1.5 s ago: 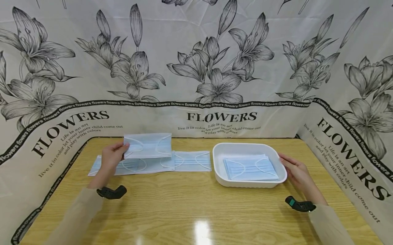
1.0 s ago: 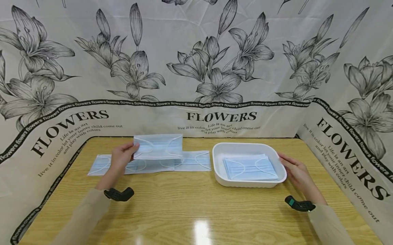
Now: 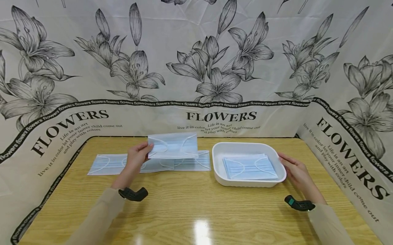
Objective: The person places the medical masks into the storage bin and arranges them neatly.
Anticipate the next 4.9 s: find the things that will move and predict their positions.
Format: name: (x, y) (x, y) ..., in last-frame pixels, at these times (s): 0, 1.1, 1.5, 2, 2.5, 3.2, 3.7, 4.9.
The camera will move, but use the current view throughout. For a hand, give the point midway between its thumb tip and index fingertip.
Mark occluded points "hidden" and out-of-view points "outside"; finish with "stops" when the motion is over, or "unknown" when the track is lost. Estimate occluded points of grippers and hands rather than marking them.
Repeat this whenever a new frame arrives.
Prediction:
light blue medical mask: (173, 146) (195, 146) (205, 150) (219, 150) (231, 155) (247, 157) (249, 157) (254, 161)
left hand: (159, 143) (180, 142) (190, 145) (204, 146) (216, 149) (232, 151) (235, 152) (242, 153)

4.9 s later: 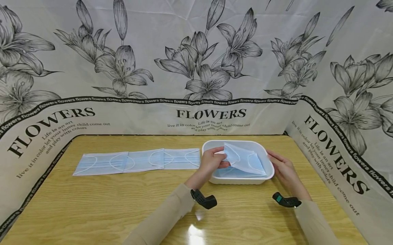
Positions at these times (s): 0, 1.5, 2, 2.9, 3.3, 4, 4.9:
left hand: (232, 151) (228, 158) (229, 158) (219, 154) (208, 157) (187, 160) (155, 156)

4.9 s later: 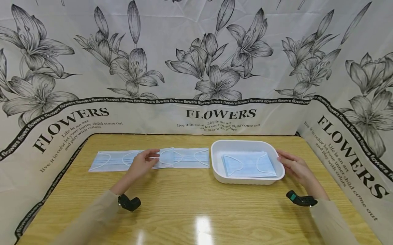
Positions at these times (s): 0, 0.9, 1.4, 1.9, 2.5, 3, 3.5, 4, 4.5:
left hand: (165, 154) (140, 159) (126, 153) (112, 155) (106, 156) (103, 153) (104, 155) (102, 158) (103, 159)

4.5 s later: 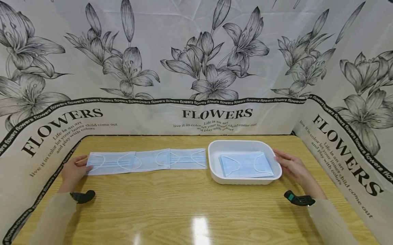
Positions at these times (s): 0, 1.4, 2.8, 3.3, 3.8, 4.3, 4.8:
light blue medical mask: (111, 163) (113, 163) (110, 153) (119, 151) (133, 149) (149, 150) (160, 149)
left hand: (97, 161) (98, 159) (94, 147) (105, 145) (117, 144) (133, 145) (145, 144)

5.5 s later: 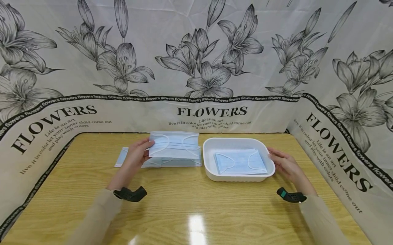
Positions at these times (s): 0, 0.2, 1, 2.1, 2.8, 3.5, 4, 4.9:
light blue medical mask: (174, 146) (179, 144) (204, 147) (229, 152) (241, 152) (245, 156) stops
left hand: (159, 139) (164, 138) (191, 139) (216, 146) (227, 146) (234, 149) stops

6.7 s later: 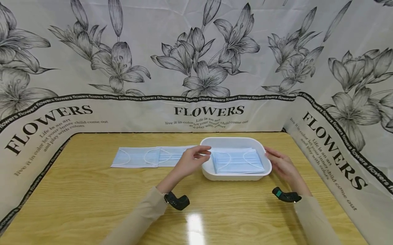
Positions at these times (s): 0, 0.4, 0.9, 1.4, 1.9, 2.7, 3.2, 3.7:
left hand: (216, 152) (201, 150) (186, 151) (164, 152) (146, 149) (131, 148) (126, 151) (126, 154)

